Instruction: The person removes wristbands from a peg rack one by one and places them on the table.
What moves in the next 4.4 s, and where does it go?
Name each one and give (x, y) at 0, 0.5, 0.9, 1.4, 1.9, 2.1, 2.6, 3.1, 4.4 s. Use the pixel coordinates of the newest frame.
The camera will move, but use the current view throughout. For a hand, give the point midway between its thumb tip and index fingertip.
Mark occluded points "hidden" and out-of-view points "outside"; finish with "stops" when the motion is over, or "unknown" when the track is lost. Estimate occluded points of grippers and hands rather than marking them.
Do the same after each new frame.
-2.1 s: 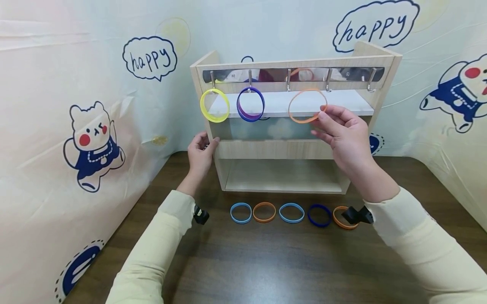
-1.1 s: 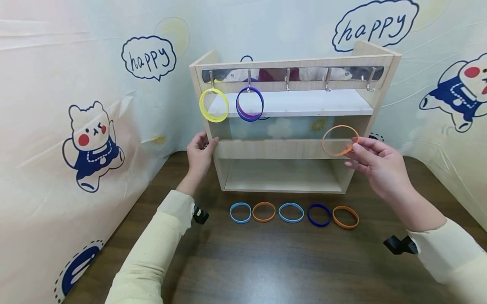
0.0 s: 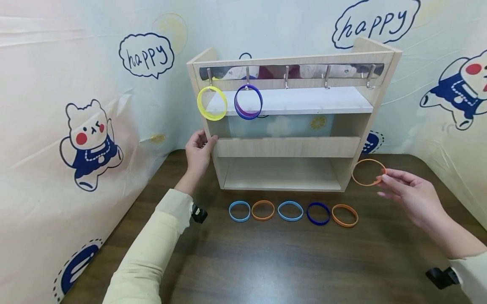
orange wristband: (369, 172) (373, 187) (372, 199) (373, 210) stops
right hand: (377, 174) (383, 190) (382, 202) (380, 214) (377, 218) (376, 218) (376, 218) (379, 215) (340, 164)

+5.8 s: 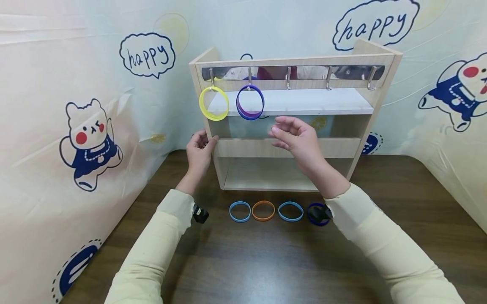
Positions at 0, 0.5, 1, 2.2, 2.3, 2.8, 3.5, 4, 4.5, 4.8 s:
dark blue wristband: (250, 103) (250, 103) (249, 103) (246, 101) (246, 99) (248, 107) (251, 140) (254, 167) (253, 192) (252, 206)
right hand: (267, 124) (255, 117) (250, 114) (252, 108) (252, 107) (255, 112) (258, 137) (260, 162) (258, 186) (257, 203)

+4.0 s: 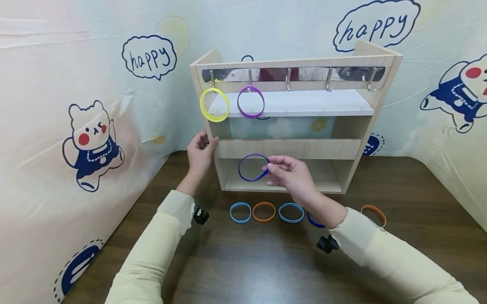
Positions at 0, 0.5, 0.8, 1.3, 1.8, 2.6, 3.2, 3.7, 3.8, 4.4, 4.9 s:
dark blue wristband: (254, 168) (253, 193) (252, 207) (249, 228) (243, 236) (241, 240) stops
right hand: (260, 163) (258, 187) (257, 204) (253, 223) (246, 231) (243, 234) (243, 235) (244, 231) (244, 227) (244, 197) (248, 159)

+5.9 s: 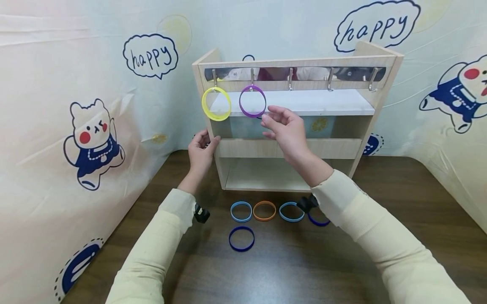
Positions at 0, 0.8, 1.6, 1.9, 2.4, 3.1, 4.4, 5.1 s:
purple wristband: (253, 102) (251, 103) (252, 101) (253, 96) (250, 100) (252, 134) (265, 196) (269, 220)
right hand: (258, 111) (252, 112) (255, 104) (256, 102) (254, 105) (259, 133) (270, 191) (274, 216)

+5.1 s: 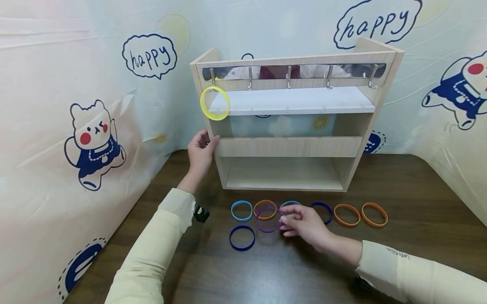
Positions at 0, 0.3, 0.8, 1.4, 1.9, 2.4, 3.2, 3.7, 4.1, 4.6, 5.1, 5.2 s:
purple wristband: (269, 220) (270, 228) (271, 234) stops
right hand: (274, 216) (274, 222) (275, 227) (273, 230) (273, 231) (274, 232) (273, 208) (262, 182) (251, 157) (239, 132) (226, 115) (224, 113)

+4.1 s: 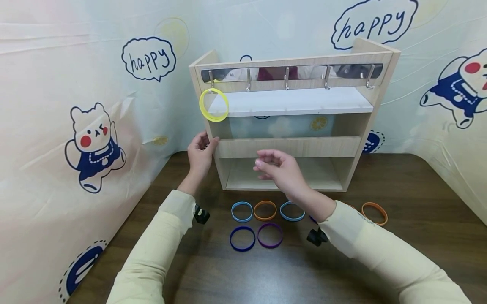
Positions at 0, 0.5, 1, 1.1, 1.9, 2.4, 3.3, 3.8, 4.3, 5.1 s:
yellow wristband: (214, 106) (214, 106) (214, 106) (214, 106) (213, 106) (214, 105) (212, 101) (214, 108) (230, 127) (267, 157)
right hand: (250, 158) (238, 133) (225, 116) (222, 114) (215, 114) (217, 113) (219, 105) (224, 109) (240, 125) (276, 154)

